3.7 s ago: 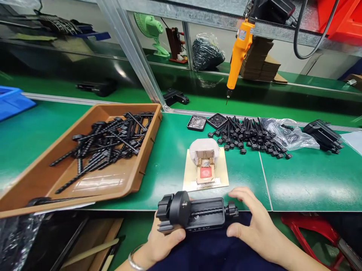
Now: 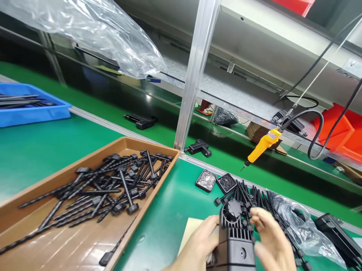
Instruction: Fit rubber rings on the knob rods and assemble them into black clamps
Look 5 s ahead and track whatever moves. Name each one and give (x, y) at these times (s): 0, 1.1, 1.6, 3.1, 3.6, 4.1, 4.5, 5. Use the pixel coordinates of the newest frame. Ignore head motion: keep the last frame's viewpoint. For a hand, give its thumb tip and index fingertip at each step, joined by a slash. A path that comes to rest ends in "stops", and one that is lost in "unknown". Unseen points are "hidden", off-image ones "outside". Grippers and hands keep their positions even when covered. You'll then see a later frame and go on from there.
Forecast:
black plastic clamp: hidden (232, 254) (235, 261) (232, 240) (232, 251) (232, 251) (237, 263) (239, 270)
right hand: (244, 226)/(243, 212) (204, 172)/(206, 171) (252, 223)/(253, 239) (223, 181)/(226, 179) (225, 179)/(227, 177) (229, 173)/(230, 172) (249, 201)/(248, 204) (242, 253)/(242, 254)

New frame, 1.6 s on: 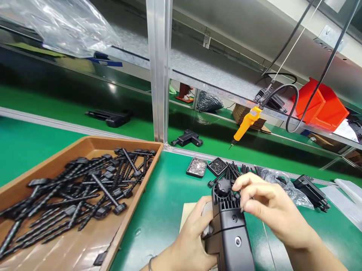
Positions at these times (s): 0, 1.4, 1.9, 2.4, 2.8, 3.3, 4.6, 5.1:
black plastic clamp: (230, 230) (226, 214) (227, 222) (226, 222) (232, 231) (233, 236) (233, 234) (233, 237)
left hand: (224, 247)/(232, 212) (220, 225)/(226, 210) (226, 243)/(230, 209) (226, 244)/(233, 210) (226, 242)/(231, 217) (222, 239)/(227, 223) (224, 238)/(228, 220) (222, 240)/(229, 218)
right hand: (240, 197)/(242, 209) (214, 167)/(216, 164) (216, 164)/(217, 163) (219, 158)/(220, 158) (237, 178)/(237, 182) (233, 222)/(233, 223) (229, 221)/(245, 215) (229, 214)/(238, 209)

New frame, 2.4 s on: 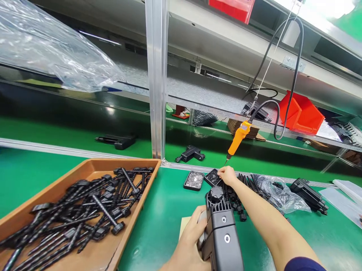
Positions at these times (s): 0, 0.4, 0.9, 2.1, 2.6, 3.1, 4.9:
black plastic clamp: (222, 230) (227, 237) (226, 239) (226, 238) (226, 240) (226, 240) (231, 240)
orange electric screwdriver: (238, 139) (238, 139) (238, 139) (238, 139) (238, 139) (238, 139) (279, 176)
left hand: (223, 252)/(226, 216) (223, 251)/(225, 224) (219, 247)/(222, 230) (220, 247)/(223, 227) (219, 249)/(224, 225) (220, 249)/(223, 225) (219, 246)/(224, 235)
right hand: (215, 169)/(216, 168) (227, 184)/(228, 188) (221, 221)/(223, 224) (217, 220)/(233, 216) (217, 214)/(227, 211) (216, 214)/(227, 212) (269, 89)/(264, 132)

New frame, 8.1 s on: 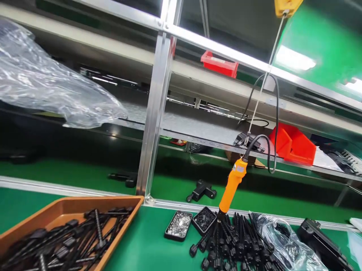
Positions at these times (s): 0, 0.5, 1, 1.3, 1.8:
black plastic clamp: (201, 190) (227, 194) (261, 199) outside hidden

